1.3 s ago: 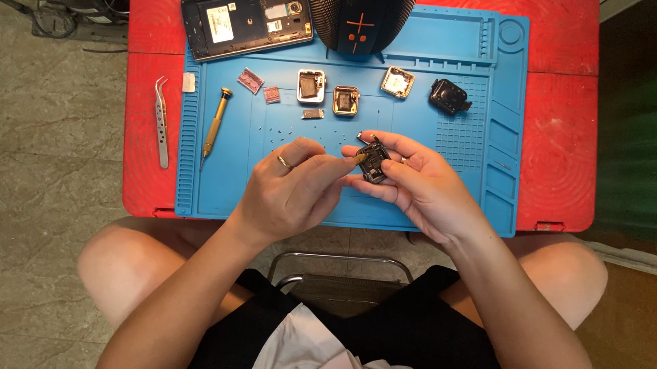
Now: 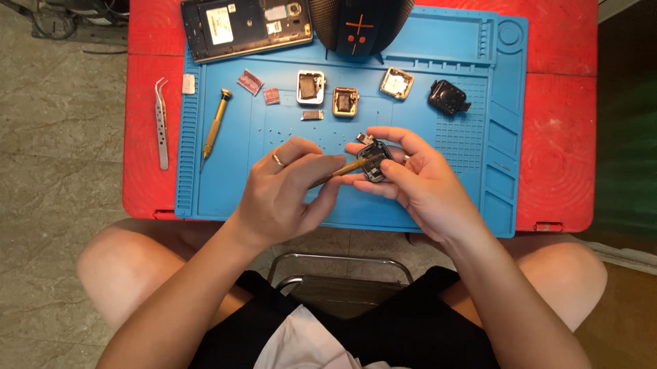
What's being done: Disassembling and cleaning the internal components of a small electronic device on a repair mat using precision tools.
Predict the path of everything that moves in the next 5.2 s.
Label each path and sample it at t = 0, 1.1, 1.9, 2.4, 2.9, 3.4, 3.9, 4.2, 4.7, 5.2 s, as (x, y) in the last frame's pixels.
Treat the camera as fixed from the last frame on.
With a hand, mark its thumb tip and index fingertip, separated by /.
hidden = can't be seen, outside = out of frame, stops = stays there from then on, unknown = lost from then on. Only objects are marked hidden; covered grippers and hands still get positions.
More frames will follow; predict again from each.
brass precision screwdriver: (347, 168) (314, 167) (317, 165) (305, 147) (316, 153) (360, 173) (366, 167) stops
opened dark smartwatch body: (375, 162) (419, 166) (415, 167) (393, 167) (410, 163) (400, 158) (388, 166) stops
left hand: (333, 169)/(346, 163) (309, 163)/(301, 139) (310, 162)/(305, 136) (297, 143)/(308, 143) (319, 156)/(307, 156) (344, 175)/(359, 179) (350, 171)/(354, 178) (348, 172)/(345, 185) stops
right hand: (381, 166)/(364, 133) (375, 162)/(377, 152) (372, 171)/(375, 157) (389, 169)/(369, 151) (398, 152)/(384, 143) (414, 137)/(379, 121) (398, 148)/(368, 132) stops

